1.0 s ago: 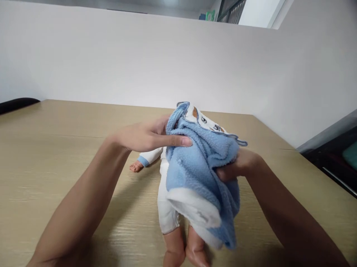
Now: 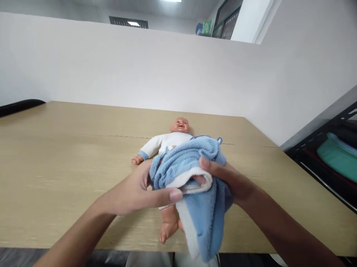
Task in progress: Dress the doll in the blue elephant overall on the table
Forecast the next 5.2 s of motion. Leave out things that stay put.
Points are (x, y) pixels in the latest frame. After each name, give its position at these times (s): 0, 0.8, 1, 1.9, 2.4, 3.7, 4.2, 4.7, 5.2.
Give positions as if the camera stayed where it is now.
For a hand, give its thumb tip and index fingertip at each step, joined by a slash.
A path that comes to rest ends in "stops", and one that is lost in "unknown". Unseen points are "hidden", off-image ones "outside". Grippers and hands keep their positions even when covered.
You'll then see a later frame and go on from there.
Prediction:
blue elephant overall: (194, 182) (183, 210) (182, 202) (176, 208) (175, 213) (185, 191) (190, 191) (191, 194) (192, 194)
left hand: (178, 202)/(185, 166) (171, 206)/(172, 200) (170, 192)/(172, 188) (165, 200)/(165, 202) (161, 209)/(160, 191) (188, 176)/(187, 171) (194, 185)/(200, 179) (196, 188)/(202, 189) (195, 194)/(198, 197)
right hand: (200, 167)/(182, 177) (186, 205)/(183, 205) (183, 196)/(181, 197) (178, 206)/(171, 200) (179, 211)/(169, 195) (201, 176)/(191, 168) (210, 192)/(196, 187) (214, 209)/(194, 198) (210, 205)/(192, 196)

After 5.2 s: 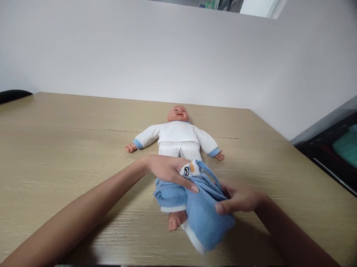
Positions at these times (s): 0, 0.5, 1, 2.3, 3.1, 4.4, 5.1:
blue elephant overall: (195, 199) (199, 199) (197, 190) (197, 192) (197, 197) (191, 209) (185, 191)
left hand: (199, 201)/(202, 203) (183, 216)/(198, 205) (176, 213)/(200, 195) (198, 194)/(205, 192) (197, 192)/(204, 183) (193, 209)/(197, 179) (180, 199)/(180, 185)
right hand: (217, 214)/(194, 199) (216, 193)/(199, 186) (222, 185)/(205, 183) (204, 187)/(208, 196) (208, 193)/(207, 187) (206, 212)/(205, 201) (203, 202)/(202, 189)

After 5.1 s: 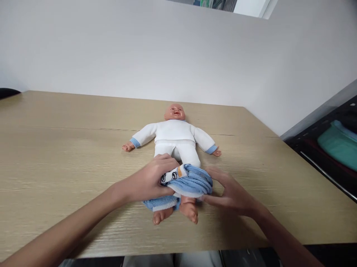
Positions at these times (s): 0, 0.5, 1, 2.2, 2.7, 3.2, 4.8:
blue elephant overall: (183, 185) (176, 179) (174, 174) (177, 166) (175, 169) stops
baby doll in white bodysuit: (175, 141) (175, 140) (175, 142) (177, 146) stops
left hand: (179, 192)/(178, 180) (162, 178)/(162, 172) (159, 150)/(163, 153) (160, 136)/(158, 141) (158, 145)/(159, 147) (157, 146)/(161, 142) (152, 146)/(155, 148)
right hand: (200, 195)/(198, 184) (199, 160)/(197, 163) (196, 156)/(192, 153) (197, 145)/(198, 148) (194, 147)/(190, 150) (196, 144)/(190, 144) (199, 154)/(201, 161)

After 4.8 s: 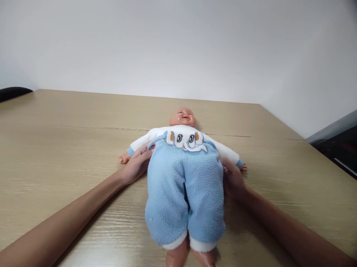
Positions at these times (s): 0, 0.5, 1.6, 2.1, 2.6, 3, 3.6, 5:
blue elephant overall: (185, 179) (182, 186) (187, 170) (190, 175) stops
left hand: (159, 149)/(162, 150) (157, 144)/(160, 148) (167, 136)/(168, 142) (169, 141)/(167, 143) (163, 137)/(164, 139) (161, 137)/(159, 137) (160, 142)/(161, 141) (166, 125)/(164, 127)
right hand: (212, 160)/(215, 168) (216, 160)/(215, 159) (212, 144)/(208, 145) (213, 144)/(213, 147) (213, 139)/(212, 145) (182, 119)/(185, 121) (162, 127)/(155, 121) (179, 125)/(182, 129)

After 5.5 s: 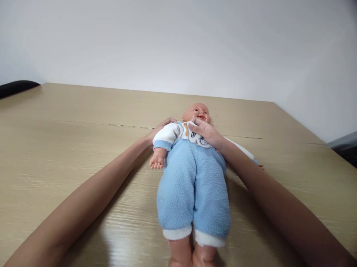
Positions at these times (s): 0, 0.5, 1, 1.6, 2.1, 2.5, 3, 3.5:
right hand: (188, 124)/(190, 128) (189, 122)/(191, 127) (188, 122)/(192, 126) (190, 127)/(196, 132) (198, 129)/(205, 134) (224, 142)/(225, 135) (248, 164)/(251, 152) (225, 136)/(230, 127)

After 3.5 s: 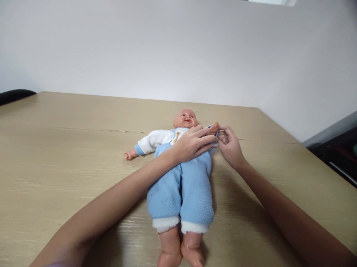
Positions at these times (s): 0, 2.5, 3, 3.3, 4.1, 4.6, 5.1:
left hand: (216, 147)/(217, 144) (195, 134)/(198, 131) (198, 134)/(199, 131) (199, 135)/(200, 131) (164, 146)/(162, 145) (160, 144)/(157, 150) (161, 144)/(159, 149)

